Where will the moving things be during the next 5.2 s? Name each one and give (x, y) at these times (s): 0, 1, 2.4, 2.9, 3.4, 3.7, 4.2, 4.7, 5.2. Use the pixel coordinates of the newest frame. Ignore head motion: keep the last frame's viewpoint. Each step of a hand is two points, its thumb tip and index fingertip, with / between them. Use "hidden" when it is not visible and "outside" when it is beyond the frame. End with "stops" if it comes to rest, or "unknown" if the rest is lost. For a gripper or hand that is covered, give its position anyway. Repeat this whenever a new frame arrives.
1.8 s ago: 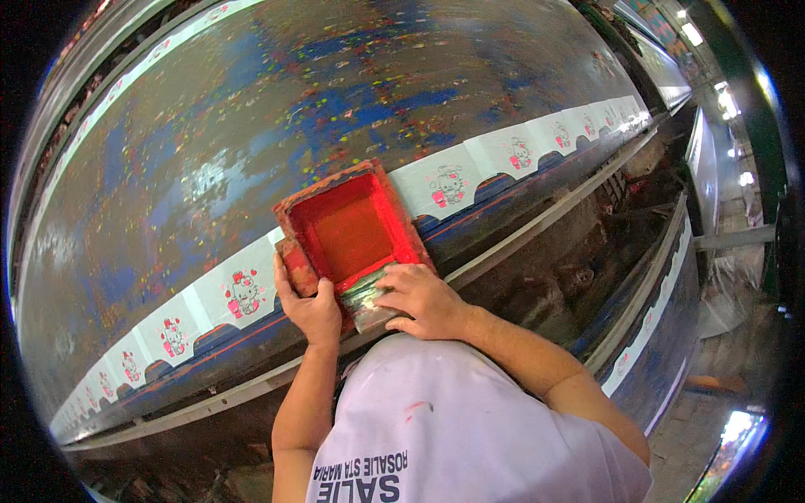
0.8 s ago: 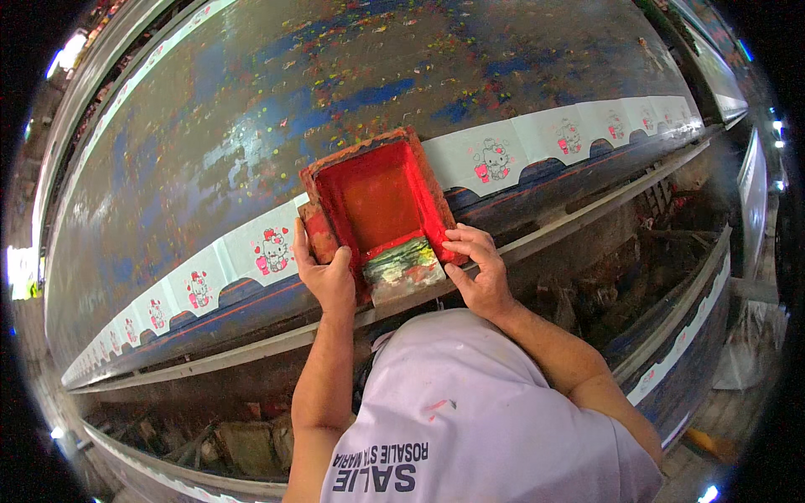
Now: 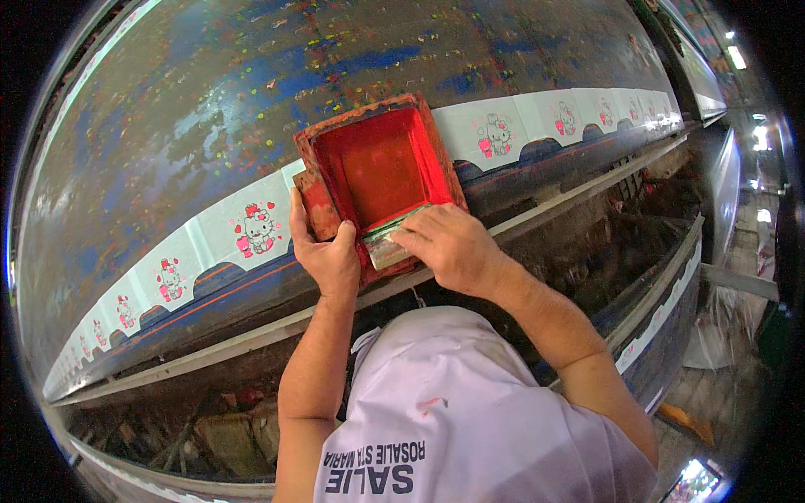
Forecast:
red wooden screen-printing frame: (381, 184) (381, 195) (408, 167) (490, 138) (492, 144) (488, 145) (484, 146) (475, 144) (486, 154)
paint-stained squeegee: (395, 240) (366, 162) (524, 197) (524, 197) (524, 197) (520, 196) (521, 187) (510, 171) (481, 117)
left hand: (345, 222)/(295, 188) (333, 221)/(293, 197) (359, 213)/(308, 176) (452, 177)/(407, 141) (457, 179)/(411, 144) (458, 180)/(414, 144) (456, 180)/(411, 143) stops
right hand: (416, 252)/(401, 237) (393, 165)/(372, 152) (469, 225)/(472, 200) (541, 199)/(544, 178) (546, 200)/(548, 179) (533, 223)/(525, 207) (534, 204)/(519, 186) (520, 186)/(507, 170) (504, 121)/(485, 111)

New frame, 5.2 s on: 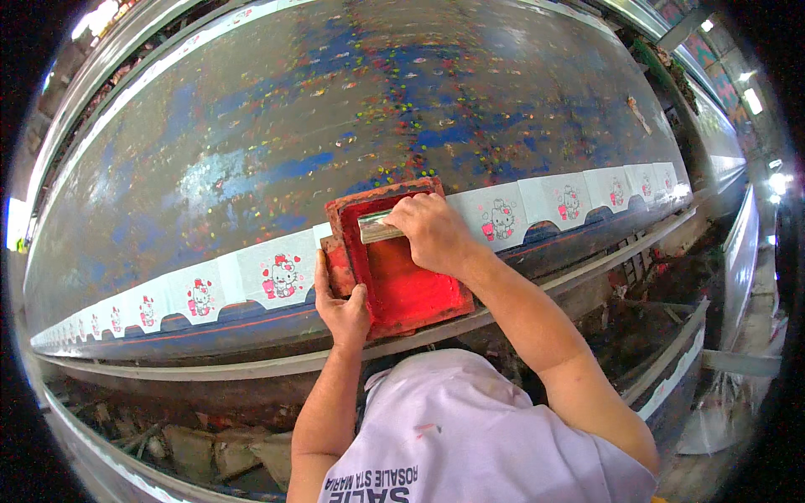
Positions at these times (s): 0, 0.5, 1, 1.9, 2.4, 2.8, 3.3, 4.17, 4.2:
red wooden screen-printing frame: (399, 260) (400, 252) (395, 247) (495, 225) (495, 228) (491, 228) (491, 228) (493, 237) (493, 237)
paint-stained squeegee: (387, 225) (405, 296) (410, 309) (513, 280) (513, 280) (509, 277) (512, 270) (495, 199) (494, 199)
left hand: (360, 287)/(320, 251) (362, 283)/(322, 247) (356, 278)/(319, 243) (456, 257)/(421, 222) (457, 256)/(421, 221) (459, 254)/(423, 220) stops
right hand: (410, 229)/(389, 220) (420, 305)/(406, 293) (426, 329)/(430, 305) (545, 296)/(547, 274) (547, 298)/(547, 277) (529, 300)/(522, 285) (523, 279)/(509, 268) (508, 205)/(490, 195) (508, 203)/(489, 194)

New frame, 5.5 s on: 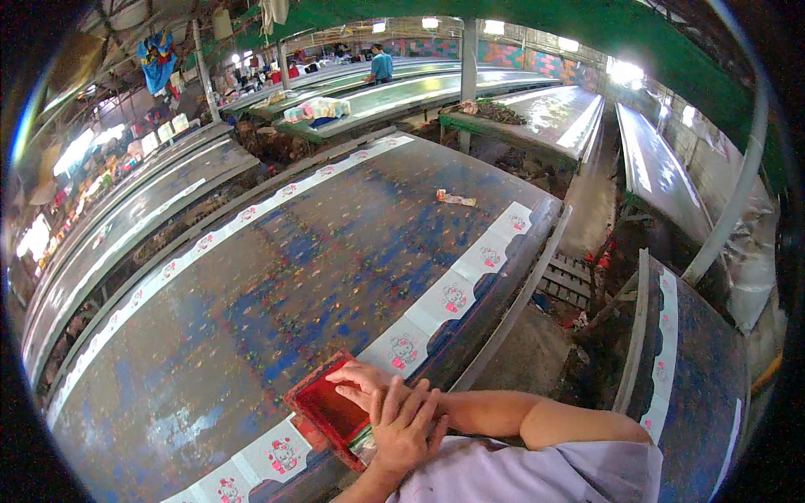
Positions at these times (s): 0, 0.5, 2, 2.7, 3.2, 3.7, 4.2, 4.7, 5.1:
red wooden screen-printing frame: (337, 409) (337, 409) (351, 407) (400, 355) stops
paint-stained squeegee: (366, 445) (366, 445) (366, 445) (366, 445) (366, 445) (366, 445) (433, 384) (434, 393) (433, 385)
left hand: (446, 418)/(438, 394) (465, 397)/(458, 376) (332, 441)/(296, 432) (391, 395)/(351, 388) (400, 391)/(360, 385) (397, 391)/(356, 385) stops
right hand: (335, 391)/(327, 377) (377, 411)/(367, 404) (415, 416)/(405, 396) (469, 372)/(459, 357) (477, 370)/(465, 357) (471, 372)/(461, 358) (454, 386)/(436, 381) (448, 382)/(430, 379) (447, 382)/(427, 380)

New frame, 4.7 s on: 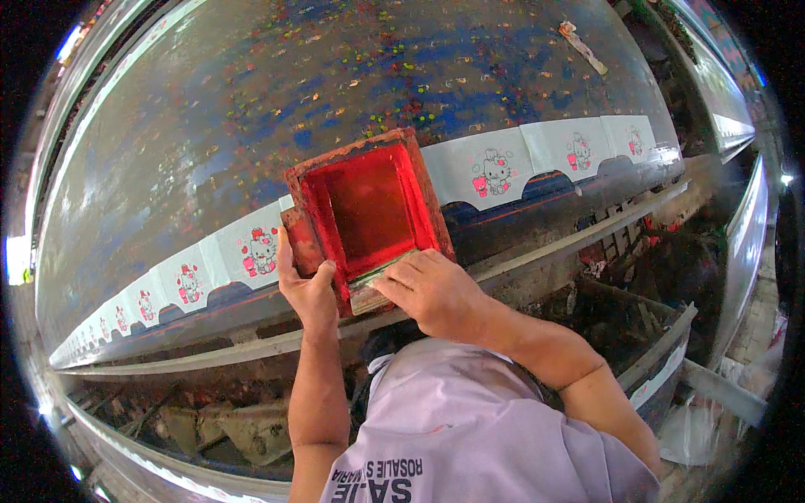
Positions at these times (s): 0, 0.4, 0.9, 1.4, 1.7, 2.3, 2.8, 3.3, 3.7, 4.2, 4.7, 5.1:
red wooden screen-printing frame: (370, 216) (373, 216) (377, 225) (336, 238) (336, 238) (336, 238) (369, 221) (391, 205) (488, 175) (492, 180) (489, 182) (486, 181)
paint-stained squeegee: (382, 287) (386, 276) (356, 179) (384, 273) (405, 276) (398, 280) (404, 276) (404, 276) (404, 276) (404, 276) (491, 257) (490, 247)
left hand: (328, 262)/(285, 226) (334, 262)/(292, 226) (344, 257)/(297, 220) (303, 319)/(272, 276) unknown
right hand: (399, 301)/(379, 282) (401, 295)/(376, 277) (387, 184)/(357, 173) (410, 288)/(388, 273) (411, 312)/(393, 289) (417, 311)/(409, 300) (451, 269)/(455, 236) (466, 284)/(461, 253) (551, 258)/(548, 229) (557, 258)/(552, 233) (530, 275)/(513, 255) (523, 256)/(506, 236)

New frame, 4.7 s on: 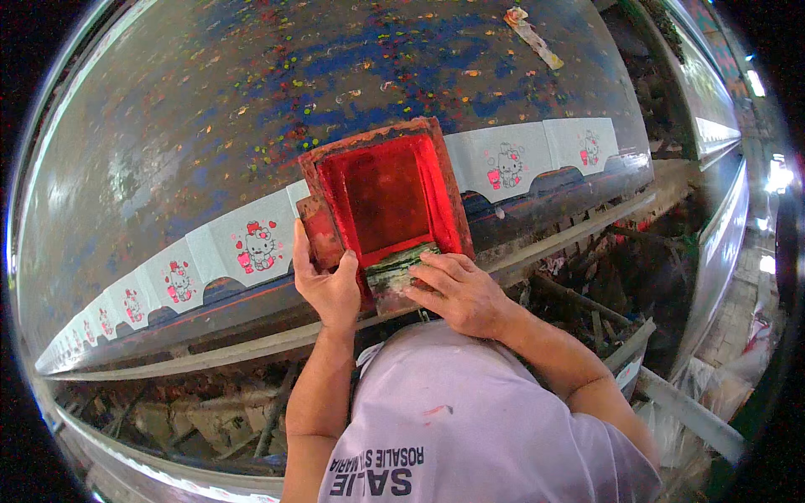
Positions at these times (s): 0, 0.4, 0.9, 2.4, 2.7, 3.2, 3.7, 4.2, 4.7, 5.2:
red wooden screen-printing frame: (387, 207) (385, 205) (382, 205) (386, 202) (434, 184) (508, 173) (508, 171) (500, 174) stops
paint-stained squeegee: (402, 279) (396, 272) (396, 256) (408, 276) (528, 236) (528, 236) (528, 236) (524, 233) (525, 227) (517, 188)
left hand: (347, 251)/(299, 218) (345, 251)/(299, 218) (344, 251)/(297, 218) (338, 244)/(291, 212) (376, 232)/(328, 195) (458, 213)/(416, 180) (464, 214)/(421, 182) (463, 209)/(421, 175) stops
right hand: (430, 309)/(409, 289) (417, 293)/(397, 272) (414, 277)/(395, 258) (428, 296)/(427, 268) (484, 270)/(492, 243) (548, 251)/(553, 228) (554, 253)/(554, 232) (535, 266)/(532, 245) (535, 244)/(519, 227) (526, 206)/(510, 187)

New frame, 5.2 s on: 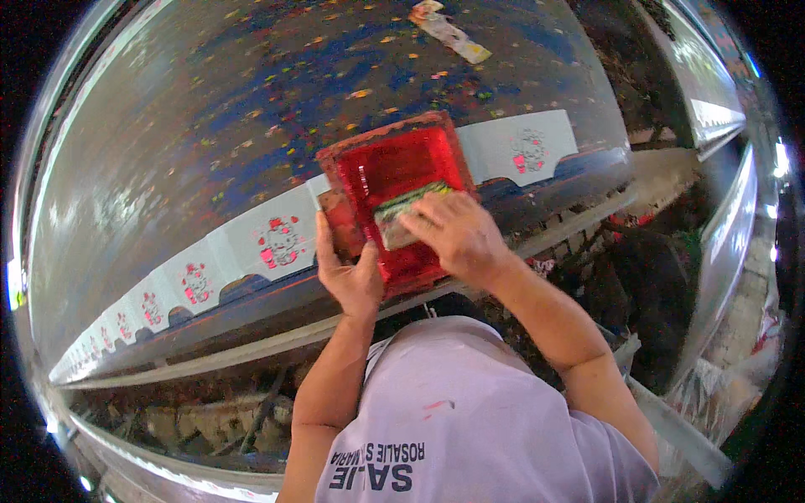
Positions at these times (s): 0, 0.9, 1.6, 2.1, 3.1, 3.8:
red wooden screen-printing frame: (400, 199) (405, 198) (448, 176) (521, 159) stops
paint-stained squeegee: (413, 216) (423, 262) (472, 248) (472, 248) (541, 215) (545, 221)
left hand: (368, 240)/(320, 210) (374, 232)/(328, 210) (402, 225)/(354, 194) (489, 204)/(450, 172) (491, 200)/(449, 167) (489, 199)/(446, 166)
right hand: (429, 234)/(406, 215) (444, 273)/(421, 260) (507, 255)/(511, 226) (574, 232)/(576, 208) (558, 246)/(547, 227) (560, 245)/(548, 223)

